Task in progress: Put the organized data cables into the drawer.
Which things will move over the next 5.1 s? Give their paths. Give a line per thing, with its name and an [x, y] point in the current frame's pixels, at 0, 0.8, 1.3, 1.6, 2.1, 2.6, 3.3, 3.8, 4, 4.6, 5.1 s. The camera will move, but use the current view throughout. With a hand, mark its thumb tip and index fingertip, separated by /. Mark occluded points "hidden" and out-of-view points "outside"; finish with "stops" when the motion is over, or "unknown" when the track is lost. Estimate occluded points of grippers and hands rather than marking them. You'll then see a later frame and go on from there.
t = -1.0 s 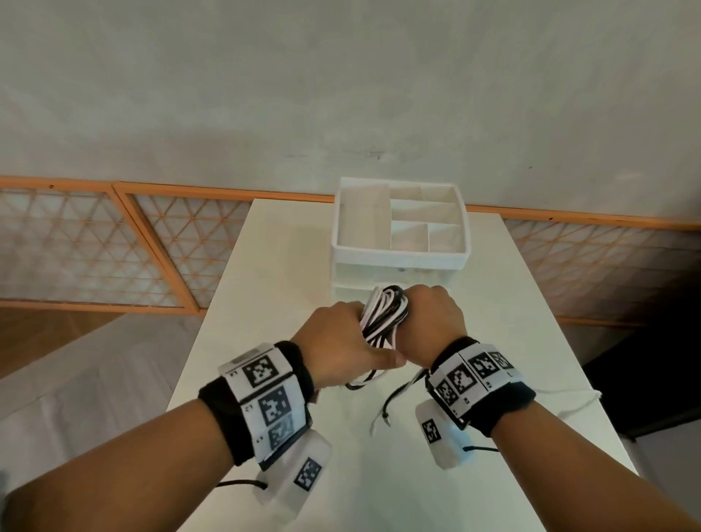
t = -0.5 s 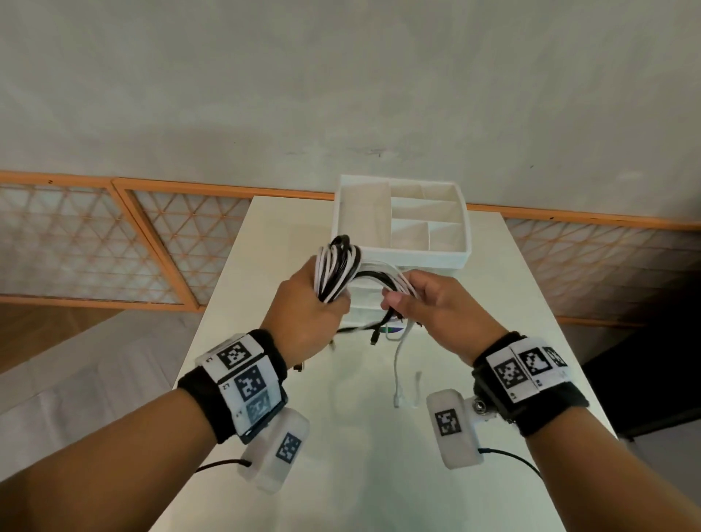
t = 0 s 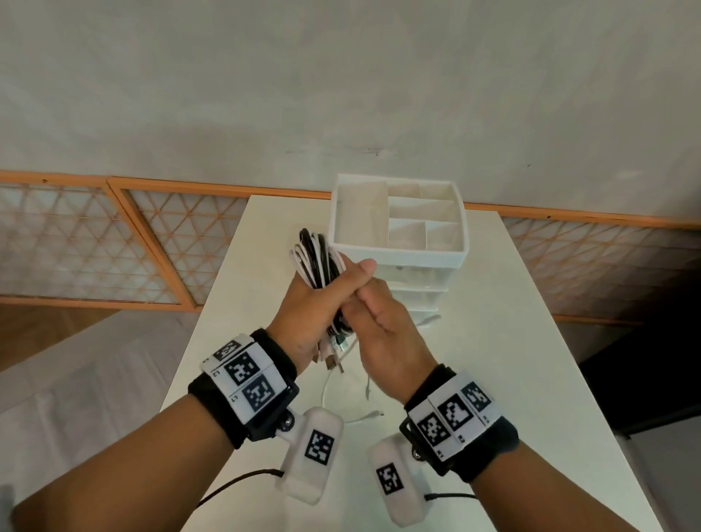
bundle of black and white data cables: [325, 287] [304, 280] [293, 272] [344, 314] [299, 265] [365, 323] [339, 304] [335, 300] [336, 294] [330, 298] [335, 291]
left hand: [370, 259]/[362, 275] [333, 251]/[338, 270] [326, 258]/[326, 258] [370, 323]/[370, 320] [337, 257]/[337, 257] [384, 345]/[389, 330] [377, 287]/[379, 293] [376, 277]/[377, 305] [374, 270]/[384, 293] [363, 284]/[368, 299] [371, 285]/[366, 290]
right hand: [348, 292]/[323, 277] [329, 324]/[331, 284] [365, 342]/[353, 337] [376, 359]/[364, 369] [336, 347]/[348, 370] [384, 317]/[391, 327] [384, 296]/[371, 311] [376, 276]/[362, 304] [366, 280]/[362, 317] [356, 310]/[347, 308] [350, 308]/[353, 308]

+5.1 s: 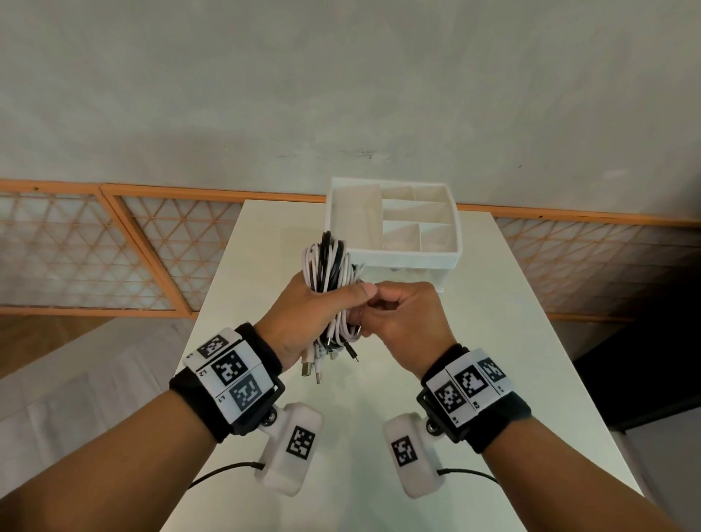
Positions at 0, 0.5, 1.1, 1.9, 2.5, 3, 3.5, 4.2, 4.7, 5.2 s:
bundle of black and white data cables: [331, 294] [336, 303] [345, 295] [364, 308] [391, 326] [435, 309] [439, 290] [375, 301] [381, 323] [395, 319]
clear plastic drawer: hidden hidden hidden hidden hidden [387, 309] [389, 319] [373, 338] [377, 332] [377, 332]
left hand: [366, 287]/[361, 293] [362, 303]/[367, 300] [373, 301]/[381, 294] [383, 317]/[382, 296] [399, 329]/[385, 321] [396, 298]/[394, 300] [385, 326]/[381, 313] [359, 354]/[355, 343] [372, 341]/[386, 319] [373, 326]/[379, 326]
right hand: [346, 311]/[349, 310] [343, 318]/[363, 322] [324, 350]/[344, 257] [339, 345]/[362, 272] [379, 354]/[394, 311] [417, 327]/[434, 295] [418, 304]/[436, 267] [378, 329]/[369, 276] [375, 348]/[365, 308] [382, 345]/[379, 328]

